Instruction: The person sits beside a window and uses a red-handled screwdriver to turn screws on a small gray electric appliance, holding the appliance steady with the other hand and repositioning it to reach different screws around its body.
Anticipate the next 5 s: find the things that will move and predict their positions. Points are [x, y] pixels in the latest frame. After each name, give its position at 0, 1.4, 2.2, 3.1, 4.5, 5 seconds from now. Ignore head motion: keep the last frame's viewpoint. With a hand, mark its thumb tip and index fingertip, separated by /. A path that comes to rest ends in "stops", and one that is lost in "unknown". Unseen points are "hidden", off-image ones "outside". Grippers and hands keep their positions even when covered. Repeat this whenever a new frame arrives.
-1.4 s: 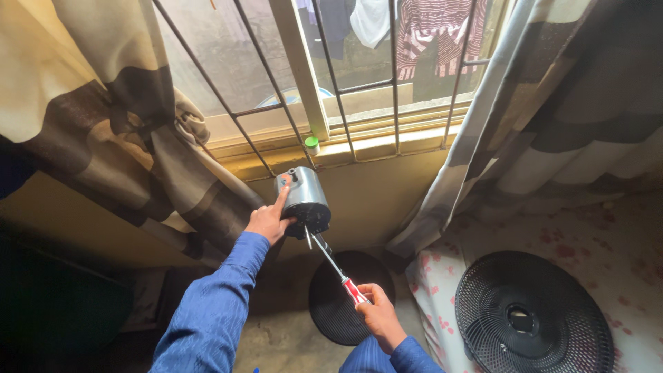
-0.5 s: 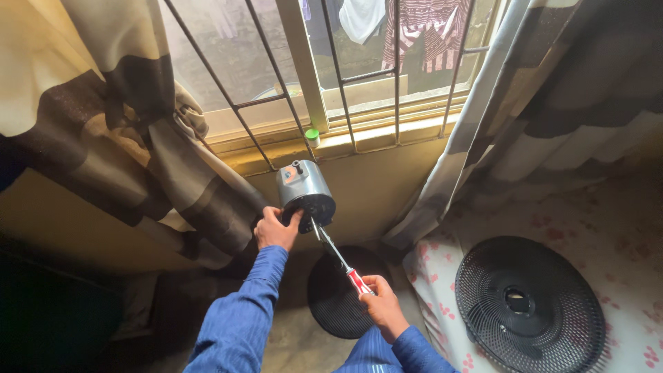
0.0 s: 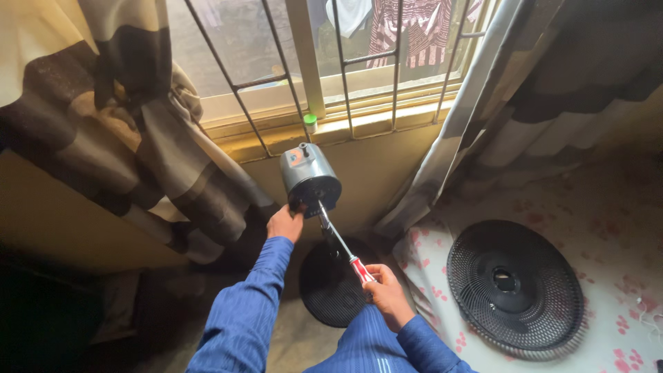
red and white handled screwdriver: [353, 259] [352, 244] [347, 236] [346, 231] [343, 227] [339, 225]
gray pedestal fan motor head: [311, 179] [312, 169] [310, 167] [314, 164] stops
left hand: [307, 202]/[295, 205] [306, 186]/[299, 200] [304, 183]/[300, 200] [305, 181]/[303, 199] [307, 176]/[304, 196] [313, 184]/[302, 193]
right hand: [364, 286]/[363, 270] [361, 271]/[361, 256] [355, 258]/[356, 246] [354, 254]/[356, 242] [349, 250]/[351, 239] [343, 250]/[351, 237]

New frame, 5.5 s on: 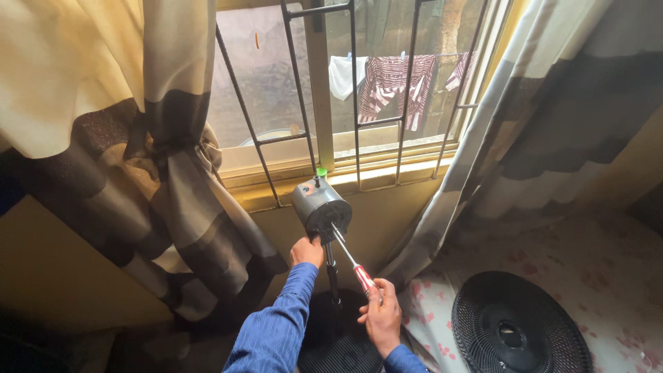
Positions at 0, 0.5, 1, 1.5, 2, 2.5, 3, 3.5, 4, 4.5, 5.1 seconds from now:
red and white handled screwdriver: [356, 266] [358, 267] [356, 259] [358, 261] [357, 256] [356, 256] [358, 253] [362, 257] [360, 255] [360, 266] [373, 278]
gray pedestal fan motor head: [321, 209] [323, 209] [323, 207] [323, 208] [322, 207] [324, 208] [320, 207] [324, 208] [323, 208] [319, 217] [327, 222]
left hand: [319, 232]/[312, 240] [318, 233]/[311, 239] [317, 232]/[312, 236] [317, 232]/[312, 235] [317, 232]/[313, 235] [318, 233]/[314, 235] [316, 232]/[311, 235] [318, 233]/[314, 237] [317, 234]/[312, 237] [311, 243]/[311, 195] [326, 249]/[321, 206]
right hand: [371, 292]/[375, 282] [375, 290]/[385, 276] [369, 288]/[368, 272] [379, 282]/[386, 268] [371, 284]/[381, 263] [369, 284]/[368, 264] [371, 282]/[382, 261] [377, 279]/[383, 260] [374, 281]/[371, 266] [378, 290]/[375, 274] [403, 289]/[409, 274]

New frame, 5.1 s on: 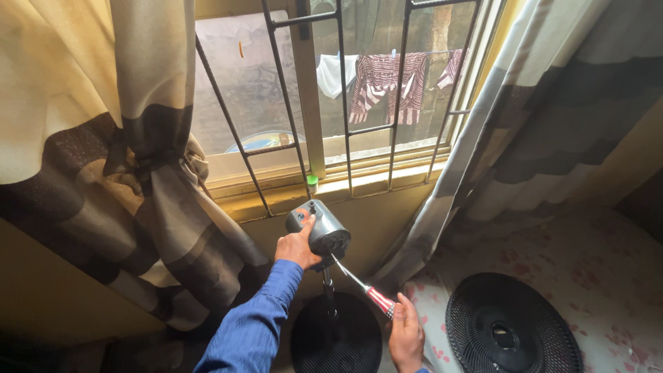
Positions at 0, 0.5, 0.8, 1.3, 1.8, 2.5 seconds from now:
red and white handled screwdriver: [367, 289] [368, 293] [367, 293] [367, 298] [368, 302] [364, 302]
left hand: [318, 259]/[312, 215] [322, 261]/[314, 216] [318, 261]/[320, 217] [322, 264]/[321, 218] [333, 263]/[304, 215] [325, 265]/[334, 262]
right hand: [397, 300]/[403, 283] [395, 312]/[403, 295] [386, 320]/[383, 303] [390, 317]/[395, 301] [401, 317]/[383, 318] [385, 327]/[383, 317]

